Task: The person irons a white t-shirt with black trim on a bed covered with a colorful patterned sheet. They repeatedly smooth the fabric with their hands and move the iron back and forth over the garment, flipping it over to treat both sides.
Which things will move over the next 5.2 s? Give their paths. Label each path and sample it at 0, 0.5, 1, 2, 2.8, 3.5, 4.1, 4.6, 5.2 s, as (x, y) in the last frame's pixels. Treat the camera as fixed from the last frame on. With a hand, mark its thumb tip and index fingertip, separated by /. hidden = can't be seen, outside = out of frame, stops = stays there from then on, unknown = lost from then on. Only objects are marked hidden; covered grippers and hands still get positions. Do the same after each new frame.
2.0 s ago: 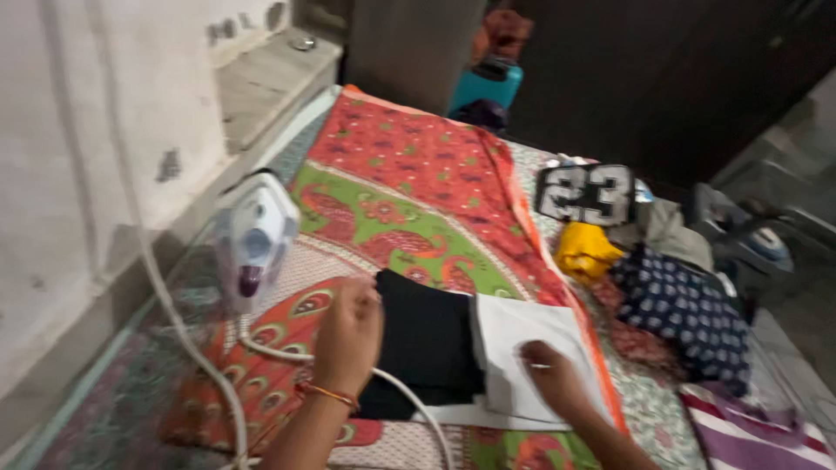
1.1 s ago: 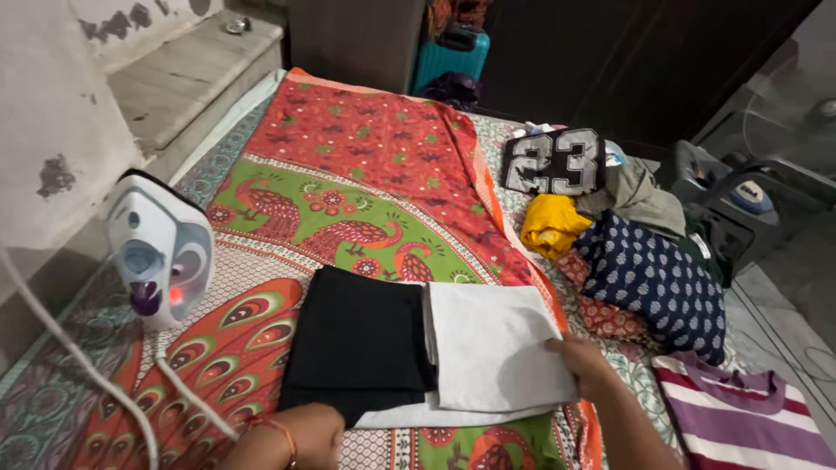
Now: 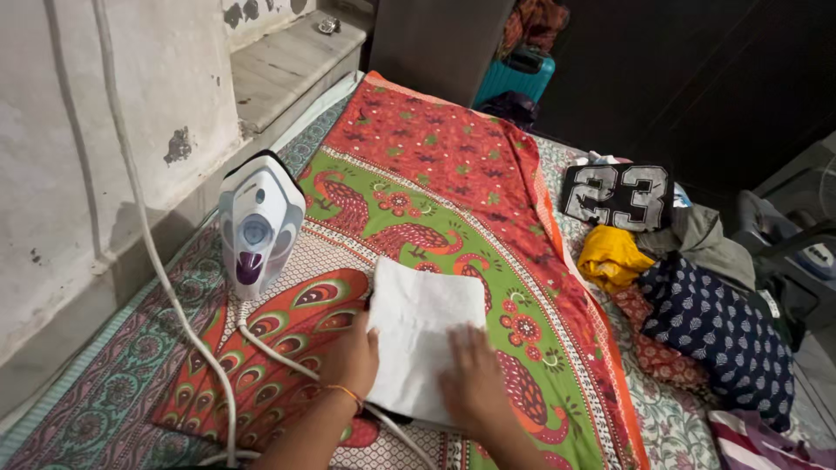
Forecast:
white t-shirt with black trim: (421, 339) (423, 328) (422, 343) (480, 289) (497, 313) (483, 359) (495, 361) (491, 349) (491, 349)
left hand: (374, 335)/(364, 327) (414, 359)/(409, 321) (415, 361)/(405, 319) (347, 303)/(325, 291) (439, 331)/(433, 339) (434, 299)/(418, 312) (442, 282)/(429, 272) (490, 357)/(489, 322) (468, 323)/(456, 292)
right hand: (443, 372)/(455, 330) (421, 363)/(431, 327) (442, 285)/(452, 266) (521, 295)/(510, 289) (546, 389)/(551, 365) (561, 332)/(562, 336) (563, 319)/(571, 306) (497, 348)/(501, 319) (531, 337)/(557, 318)

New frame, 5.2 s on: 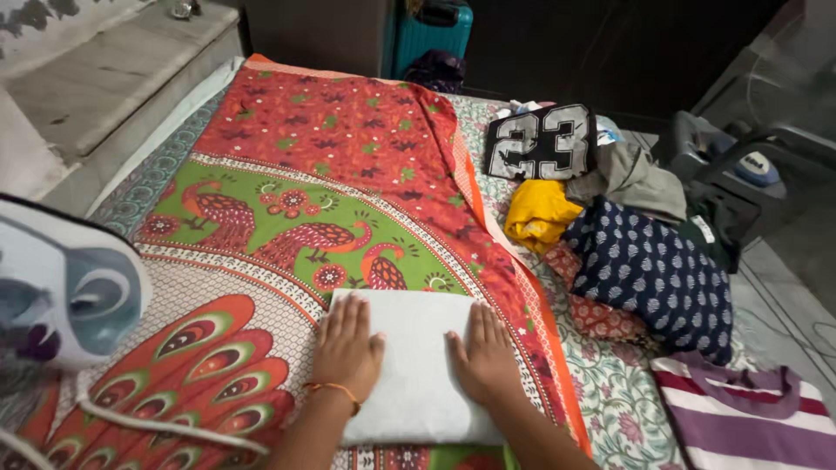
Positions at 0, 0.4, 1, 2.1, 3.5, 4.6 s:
white and blue steam iron: (63, 287) (63, 287) (63, 287) (389, 405) (368, 388) (455, 383)
left hand: (378, 334)/(361, 300) (329, 391)/(309, 350) (177, 457)/(181, 423) (208, 395)/(227, 385) (231, 384)/(241, 372) (387, 349)/(382, 309)
right hand: (453, 335)/(482, 305) (473, 377)/(506, 344) (233, 383)/(225, 359) (393, 395)/(399, 415) (345, 360)/(362, 383) (447, 352)/(463, 368)

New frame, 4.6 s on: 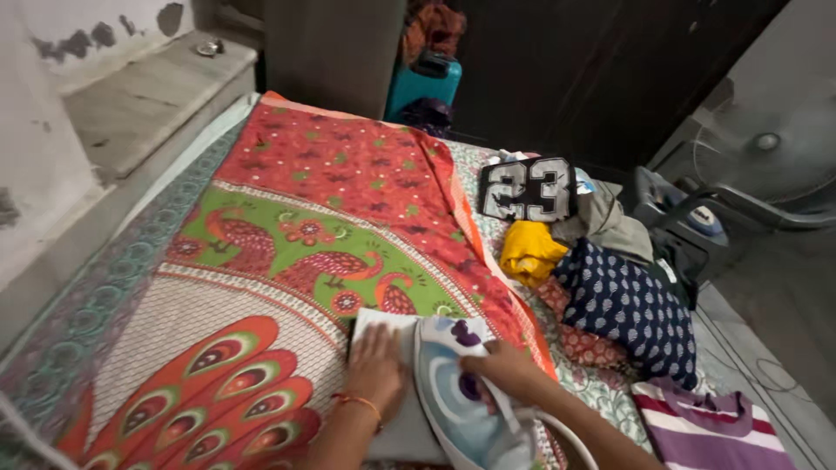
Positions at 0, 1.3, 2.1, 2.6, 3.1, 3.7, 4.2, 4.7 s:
white t-shirt with black trim: (413, 385) (441, 384) (441, 366) (447, 276) (395, 362) (421, 344) (400, 338) (408, 363)
white and blue steam iron: (470, 392) (569, 398) (565, 382) (580, 382) (571, 385) (569, 376) (573, 381) (562, 389)
left hand: (404, 364)/(398, 327) (375, 383)/(340, 370) (376, 351)/(380, 340) (431, 305)/(440, 293) (335, 371)/(308, 360) (380, 314)/(387, 312) (398, 366)/(400, 358) (293, 417)/(288, 408)
right hand: (464, 363)/(477, 378) (596, 363)/(584, 371) (581, 352)/(573, 364) (601, 354)/(588, 361) (589, 351)/(582, 362) (587, 346)/(579, 355) (591, 346)/(582, 354) (572, 357)/(566, 372)

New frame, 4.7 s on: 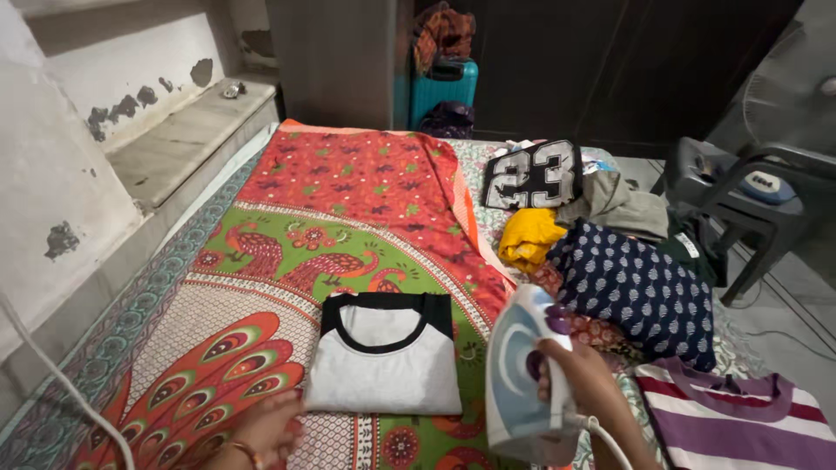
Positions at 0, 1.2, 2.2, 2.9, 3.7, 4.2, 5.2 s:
white and blue steam iron: (533, 376) (523, 357) (476, 351) (467, 342) (472, 342) (510, 345) (365, 371)
left hand: (300, 405)/(300, 398) (313, 379)/(310, 379) (428, 297)/(424, 287) (429, 300)/(422, 292) (429, 299)/(423, 289) (333, 349)/(332, 337) (290, 403)/(291, 400)
right hand: (543, 344)/(540, 360) (531, 328)/(536, 342) (479, 351)/(485, 359) (469, 331)/(485, 345) (471, 325)/(485, 335) (508, 314)/(515, 334) (344, 348)/(367, 357)

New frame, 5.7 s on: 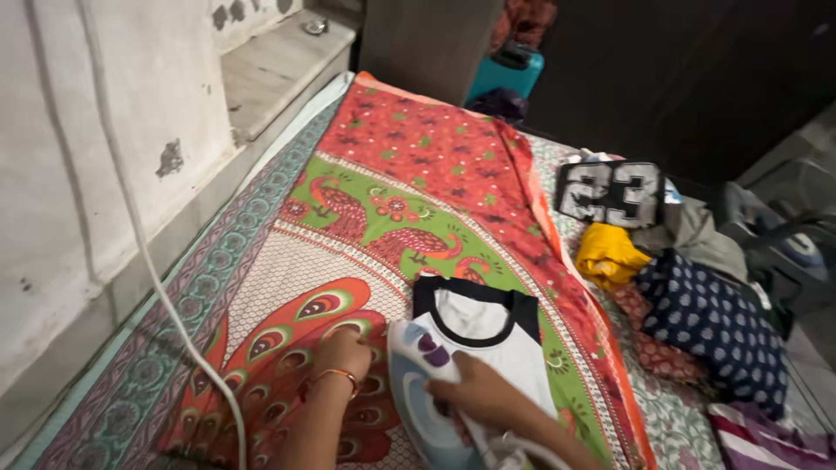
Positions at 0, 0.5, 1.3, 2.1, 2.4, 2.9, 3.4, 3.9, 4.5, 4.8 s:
white t-shirt with black trim: (483, 350) (483, 350) (483, 350) (469, 344) (467, 344) (468, 362) (470, 369) stops
white and blue steam iron: (438, 394) (424, 336) (270, 254) stops
left hand: (363, 345)/(361, 343) (341, 318)/(346, 314) (151, 217)/(148, 200) (395, 387)/(388, 371) (392, 377)/(388, 374) (380, 417)/(377, 419) (395, 318)/(389, 312) (417, 311)/(399, 314) (421, 300)/(407, 300) (424, 300)/(409, 294)
right hand: (430, 384)/(440, 385) (404, 289)/(411, 308) (255, 318)/(266, 293) (534, 402)/(534, 404) (534, 402)/(535, 394) (554, 444)/(557, 438) (550, 335)/(551, 330) (528, 316)/(531, 319) (531, 317)/(535, 320) (532, 315)/(540, 316)

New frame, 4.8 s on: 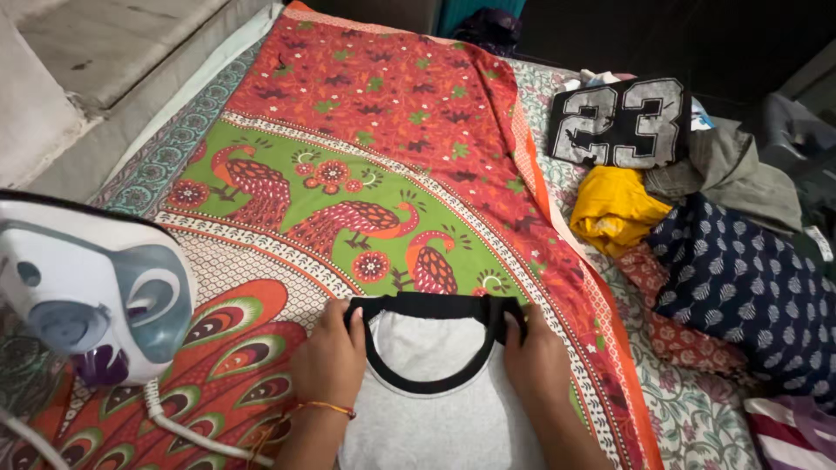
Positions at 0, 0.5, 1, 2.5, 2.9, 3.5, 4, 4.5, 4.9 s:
white and blue steam iron: (91, 290) (91, 290) (91, 290) (92, 299) (92, 268) outside outside (335, 459) outside
left hand: (358, 311)/(341, 303) (427, 366)/(432, 327) (430, 358)/(424, 311) outside/(278, 445) outside (265, 428)/(290, 416) (293, 417)/(302, 402) (286, 428)/(298, 412) (271, 426)/(282, 409)
right hand: (511, 315)/(524, 314) (436, 372)/(436, 327) (434, 357)/(438, 317) (127, 397)/(158, 358) (144, 386)/(155, 324) (394, 469)/outside (363, 382)/(371, 402) (320, 375)/(329, 398) outside

